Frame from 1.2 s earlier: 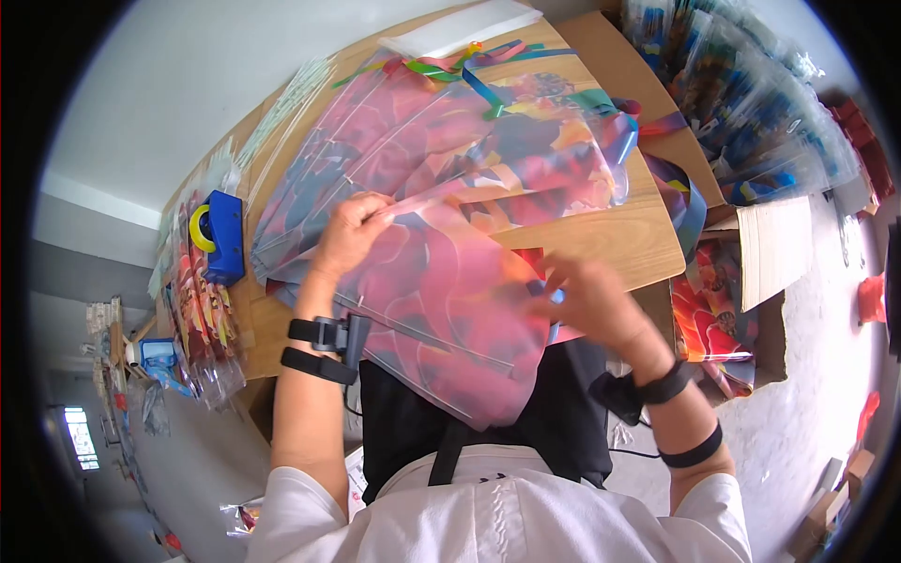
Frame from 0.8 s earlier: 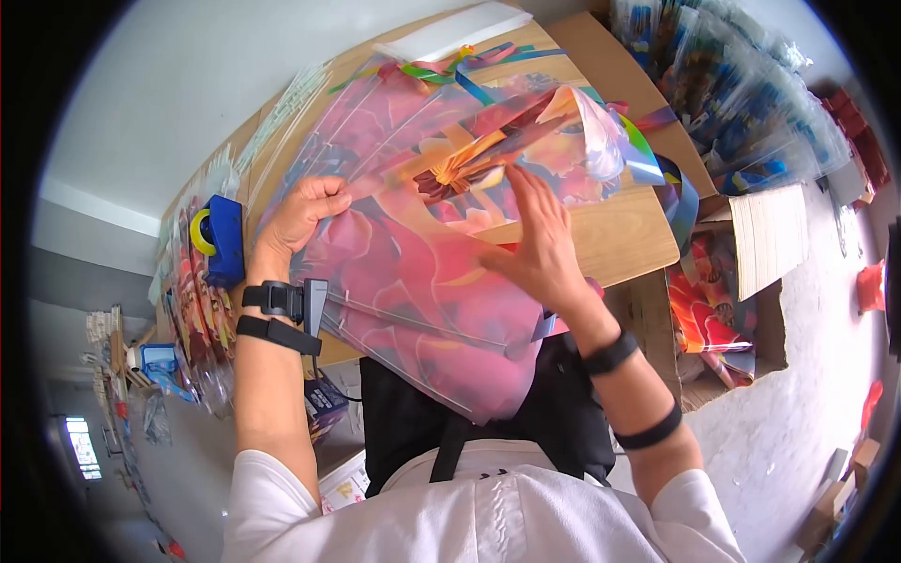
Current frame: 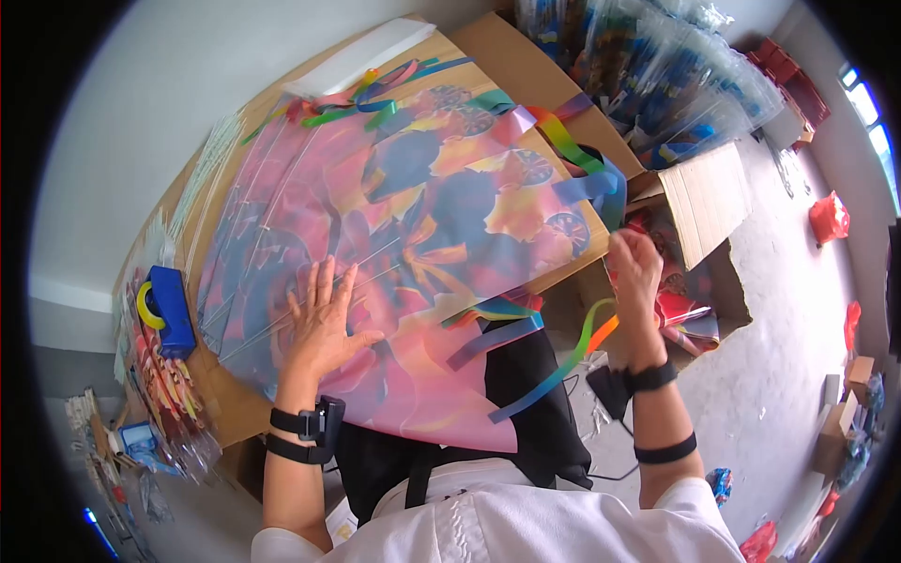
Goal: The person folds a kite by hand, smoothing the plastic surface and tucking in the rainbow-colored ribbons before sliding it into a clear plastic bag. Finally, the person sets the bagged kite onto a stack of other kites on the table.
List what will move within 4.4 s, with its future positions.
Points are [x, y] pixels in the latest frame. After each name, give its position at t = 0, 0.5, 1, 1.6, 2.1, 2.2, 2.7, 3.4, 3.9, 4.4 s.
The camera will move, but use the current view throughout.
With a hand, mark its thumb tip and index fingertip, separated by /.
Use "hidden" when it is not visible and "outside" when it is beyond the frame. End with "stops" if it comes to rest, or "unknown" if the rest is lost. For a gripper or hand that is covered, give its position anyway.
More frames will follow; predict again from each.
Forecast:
pink printed plastic kite: [401, 253] [396, 222] [406, 202] [388, 239] [373, 246] [371, 247] [385, 238] [375, 242] stops
rainbow ribbon tail: [584, 172] [607, 169] [682, 98] [477, 138] [455, 224] [481, 239] [486, 231] [507, 221] [491, 227] [419, 241]
left hand: [378, 340]/[351, 271] [401, 318]/[381, 263] [409, 323]/[391, 263] [411, 294]/[384, 234] [480, 262]/[490, 199] [478, 257]/[494, 201] [444, 265]/[442, 230] [442, 244]/[452, 223] [413, 250]/[426, 226] [259, 291]/[265, 272]
right hand: [614, 234]/[612, 238] [620, 171]/[613, 170] [605, 73]/[628, 39] [375, 352]/[362, 321] [379, 344]/[353, 311] [384, 342]/[355, 309] [449, 318]/[434, 292] [572, 211]/[580, 192] [526, 221]/[555, 178] [522, 223]/[548, 182]

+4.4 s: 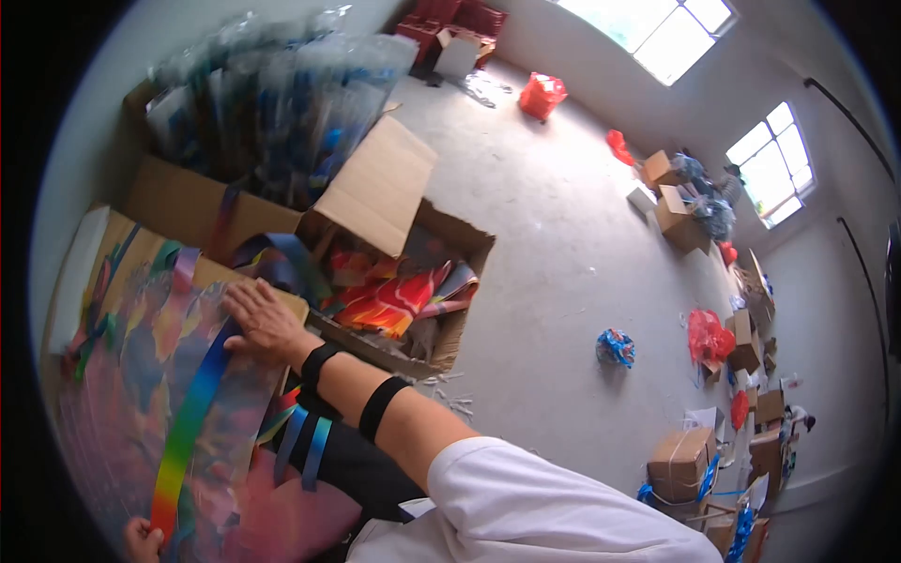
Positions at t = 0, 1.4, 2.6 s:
rainbow ribbon tail: [189, 419] [195, 457] [190, 458]
left hand: [156, 539]/[146, 521] [184, 512]/[184, 520] [170, 491]/[185, 508]
right hand: [230, 349]/[227, 299] [237, 340]/[224, 293] [220, 520]/[187, 508]

